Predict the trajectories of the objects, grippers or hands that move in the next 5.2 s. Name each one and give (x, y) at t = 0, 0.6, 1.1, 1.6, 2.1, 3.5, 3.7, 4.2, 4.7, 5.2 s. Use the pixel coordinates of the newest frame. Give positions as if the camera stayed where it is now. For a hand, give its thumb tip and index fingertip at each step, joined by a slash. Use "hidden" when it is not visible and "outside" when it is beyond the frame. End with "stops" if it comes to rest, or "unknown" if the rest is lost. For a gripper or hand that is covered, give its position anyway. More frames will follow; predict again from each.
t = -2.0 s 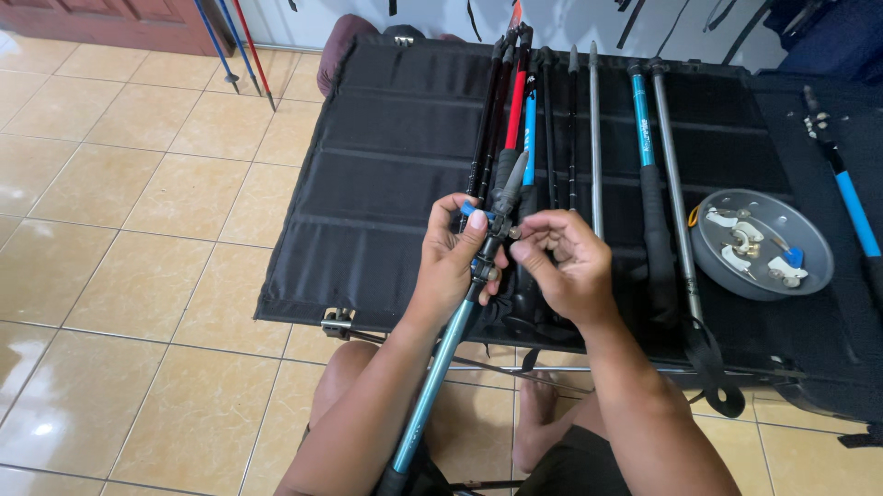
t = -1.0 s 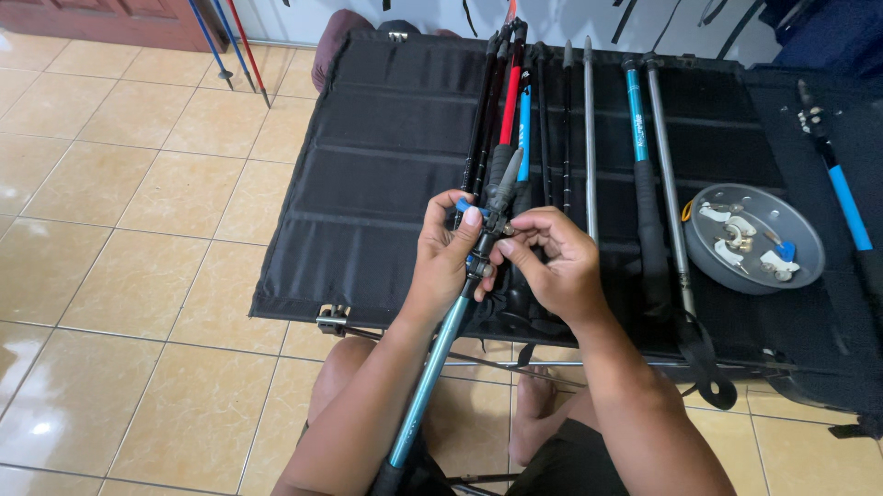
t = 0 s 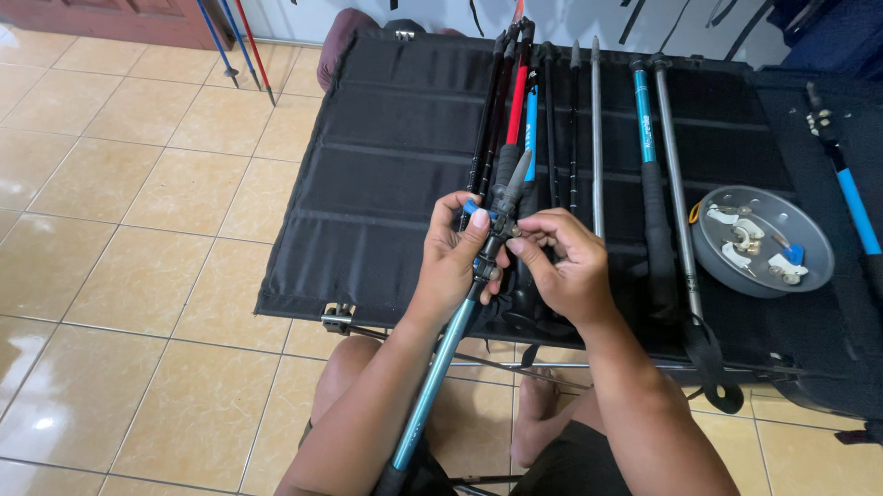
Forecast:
right hand: (515, 237)/(523, 222) (516, 235)/(520, 227) (534, 228)/(522, 255) (530, 228)/(527, 256) (522, 236)/(525, 235) (531, 226)/(531, 264) (520, 248)/(528, 230) (521, 243)/(533, 221) (520, 239)/(529, 232) (518, 242)/(525, 232)

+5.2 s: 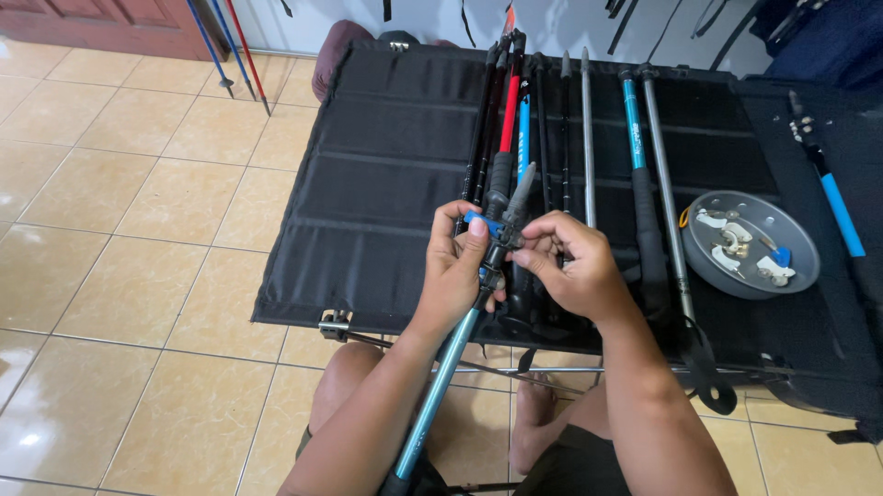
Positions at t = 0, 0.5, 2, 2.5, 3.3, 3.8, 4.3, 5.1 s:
teal trekking pole with blue lever locks: (457, 347) (457, 348) (461, 349) (467, 354) (474, 370) (459, 352) (465, 354) (467, 355)
left hand: (476, 220)/(477, 211) (478, 221)/(479, 212) (466, 207)/(505, 246) (478, 210)/(529, 264) (502, 223)/(547, 281) (489, 213)/(520, 257) (497, 226)/(517, 257) (482, 223)/(494, 228)
right hand: (514, 247)/(521, 237) (513, 245)/(522, 236) (524, 237)/(523, 246) (553, 219)/(534, 227) (562, 254)/(515, 232) (530, 243)/(531, 223) (530, 242)/(524, 251) (532, 240)/(533, 270)

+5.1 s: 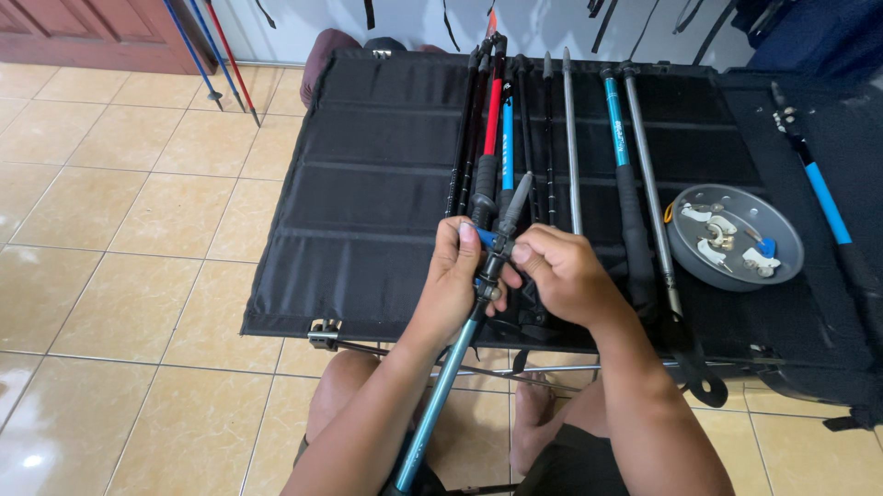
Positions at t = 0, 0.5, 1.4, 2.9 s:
teal trekking pole with blue lever locks: (455, 358) (456, 365) (462, 380) (522, 226)
left hand: (465, 227)/(478, 231) (477, 224)/(508, 262) (487, 233)/(536, 300) (476, 75)/(487, 95)
right hand: (514, 241)/(517, 271) (538, 232)/(518, 224) (539, 264)/(499, 247) (566, 372)/(561, 323)

